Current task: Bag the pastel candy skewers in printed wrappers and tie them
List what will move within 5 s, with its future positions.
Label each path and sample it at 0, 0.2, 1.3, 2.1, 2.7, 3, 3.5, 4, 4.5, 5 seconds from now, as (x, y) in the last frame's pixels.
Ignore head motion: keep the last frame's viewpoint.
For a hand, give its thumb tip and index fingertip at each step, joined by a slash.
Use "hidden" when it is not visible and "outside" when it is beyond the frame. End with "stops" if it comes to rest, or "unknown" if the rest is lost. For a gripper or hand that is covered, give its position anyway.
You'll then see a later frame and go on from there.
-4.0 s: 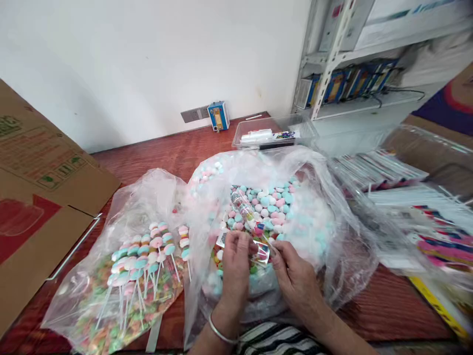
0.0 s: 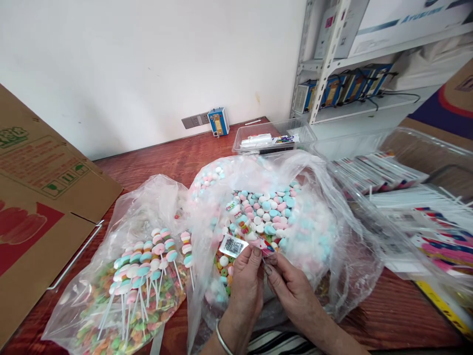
wrapped pastel candy skewer: (244, 225) (246, 224) (241, 230) (251, 235) (319, 268) (310, 257) (296, 244) (285, 238) (288, 241) (279, 231)
gold twist tie: hidden hidden hidden hidden hidden hidden hidden (365, 289) (274, 249) (275, 254)
left hand: (260, 246)/(265, 245) (260, 247)/(265, 246) (254, 244)/(256, 244) (269, 264)/(268, 260) (335, 316)/(336, 331) (324, 288)/(323, 298) (309, 272)/(308, 280) (286, 258)/(285, 272) (266, 256)/(275, 253) (270, 249)/(271, 251)
right hand: (266, 266)/(261, 269) (269, 266)/(267, 274) (267, 264)/(267, 275) (264, 265)/(261, 268) (368, 311)/(359, 306) (362, 292)/(357, 298) (363, 281)/(350, 269) (389, 310)/(383, 320) (280, 260)/(284, 271) (274, 253)/(275, 260)

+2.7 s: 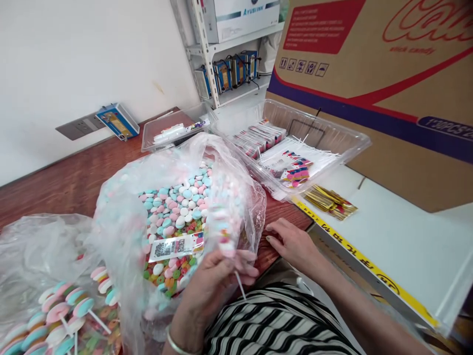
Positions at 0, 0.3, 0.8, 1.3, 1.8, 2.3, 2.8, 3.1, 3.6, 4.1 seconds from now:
wrapped pastel candy skewer: (222, 227) (223, 222) (210, 217) (201, 217) (202, 218) (191, 214) (185, 213) (177, 215) (184, 215) (182, 214)
gold twist tie: hidden hidden hidden (260, 223) (191, 231) (193, 235) (190, 236) (187, 237) (189, 236) (182, 239)
left hand: (235, 256)/(240, 266) (234, 239)/(238, 247) (223, 234)/(227, 239) (204, 233)/(209, 245) (188, 241)/(196, 234) (186, 234)/(191, 235) (185, 233)/(191, 231) (178, 236)/(185, 234) (187, 236)/(191, 233) (180, 239)/(186, 231)
right hand: (271, 235)/(268, 235) (267, 225)/(267, 231) (267, 217)/(260, 213) (271, 228)/(271, 236) (197, 238)/(204, 245) (191, 235)/(195, 240) (191, 233)/(196, 242) (187, 242)/(193, 247) (186, 231)/(193, 243) (182, 237)/(186, 243)

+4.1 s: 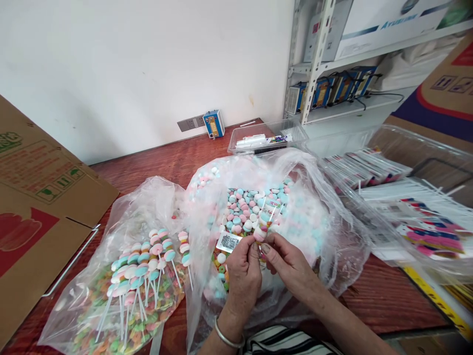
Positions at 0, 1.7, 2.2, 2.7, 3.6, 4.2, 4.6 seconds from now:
wrapped pastel candy skewer: (264, 222) (275, 245) (133, 346) hidden hidden hidden hidden
printed clear wrapper: (231, 244) (231, 244) (231, 244) (241, 245) (245, 241) (240, 246) (238, 246)
left hand: (256, 245)/(262, 240) (234, 270)/(276, 259) (176, 334)/(172, 313) unknown
right hand: (262, 245)/(261, 252) (276, 260)/(280, 261) (235, 270)/(234, 275) (260, 244)/(262, 247) (261, 237)/(262, 243) (280, 242)/(263, 243) (271, 243)/(267, 237)

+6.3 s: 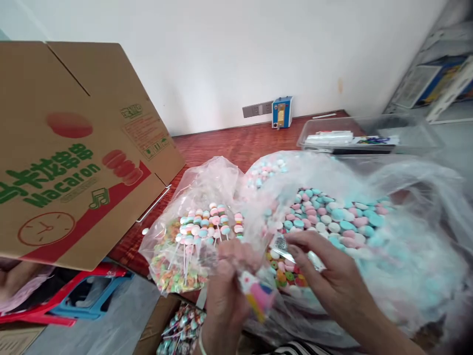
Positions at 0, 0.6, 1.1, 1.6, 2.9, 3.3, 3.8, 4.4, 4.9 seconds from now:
printed clear wrapper: (242, 281) (177, 264) (235, 234) (253, 236) (278, 229) (281, 229) (278, 231) (273, 233) (283, 233)
printed clear wrapper: (296, 252) (313, 259) stops
pastel candy skewer: hidden (222, 225) (303, 254) (315, 258) (306, 265) (304, 261) (301, 258) (297, 254) (300, 252)
left hand: (228, 258)/(235, 268) (165, 256)/(174, 261) (229, 222)/(231, 224) (259, 227)/(257, 233) (292, 221)/(287, 226) (285, 220)/(289, 228) (282, 219)/(291, 231) (276, 219)/(279, 218) (296, 226)/(301, 237)
right hand: (294, 250)/(283, 243) (229, 225)/(228, 234) (359, 279)/(350, 300) (390, 309)/(388, 329) (341, 311)/(333, 307) (339, 301)/(335, 311) (328, 297)/(327, 307) (329, 279)/(327, 295) (334, 294)/(322, 297)

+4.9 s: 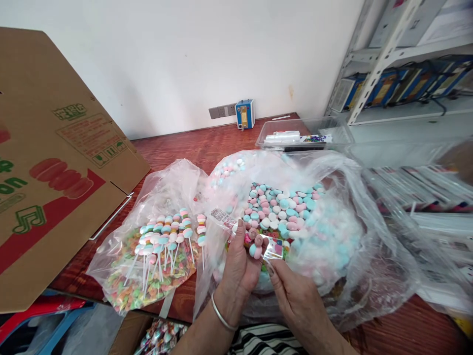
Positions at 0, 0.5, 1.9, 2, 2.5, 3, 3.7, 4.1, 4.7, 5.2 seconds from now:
printed clear wrapper: (233, 227) (230, 231) (240, 234) (240, 232) (236, 230) (240, 233) (238, 226) (241, 227) (243, 230) (244, 231)
left hand: (244, 219)/(248, 228) (223, 212)/(231, 215) (242, 214)/(242, 217) (240, 215)/(241, 217) (233, 215)/(242, 215) (228, 215)/(237, 222) (235, 215)/(239, 219) (237, 216)/(247, 222) (239, 209)/(244, 210) (240, 211)/(245, 213)
right hand: (273, 272)/(267, 277) (276, 280)/(267, 276) (272, 267)/(271, 270) (270, 270)/(270, 273) (274, 263)/(268, 277) (277, 270)/(273, 282) (279, 273)/(271, 270) (277, 268)/(271, 267) (275, 268)/(269, 261) (277, 268)/(271, 270)

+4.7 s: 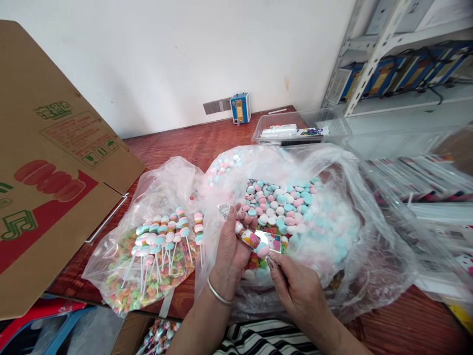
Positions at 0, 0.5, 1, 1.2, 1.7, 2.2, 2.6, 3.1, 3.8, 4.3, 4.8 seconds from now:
printed clear wrapper: (239, 228) (241, 229) (245, 227) (239, 230) (242, 227) (252, 216) (249, 224) (255, 216) (248, 213) (252, 215) (247, 219)
pastel candy skewer: (251, 239) (249, 236) (250, 231) (242, 233) (244, 230) (252, 216) (249, 224) (255, 216) (249, 215) (252, 215) (247, 219)
left hand: (235, 207)/(240, 208) (236, 209)/(242, 211) (249, 215)/(256, 217) (234, 207)/(237, 208) (243, 209)/(242, 211) (259, 220)/(257, 213) (258, 234)/(261, 231) (276, 249)/(277, 247) (264, 231)/(271, 231) (271, 236)/(275, 234) (269, 237)/(268, 235)
right hand: (273, 265)/(266, 258) (275, 264)/(269, 266) (272, 255)/(272, 270) (273, 267)/(269, 273) (273, 264)/(270, 270) (279, 252)/(275, 262) (277, 251)/(273, 260) (279, 247)/(276, 261) (274, 253)/(270, 262) (275, 247)/(275, 263) (274, 242)/(274, 235)

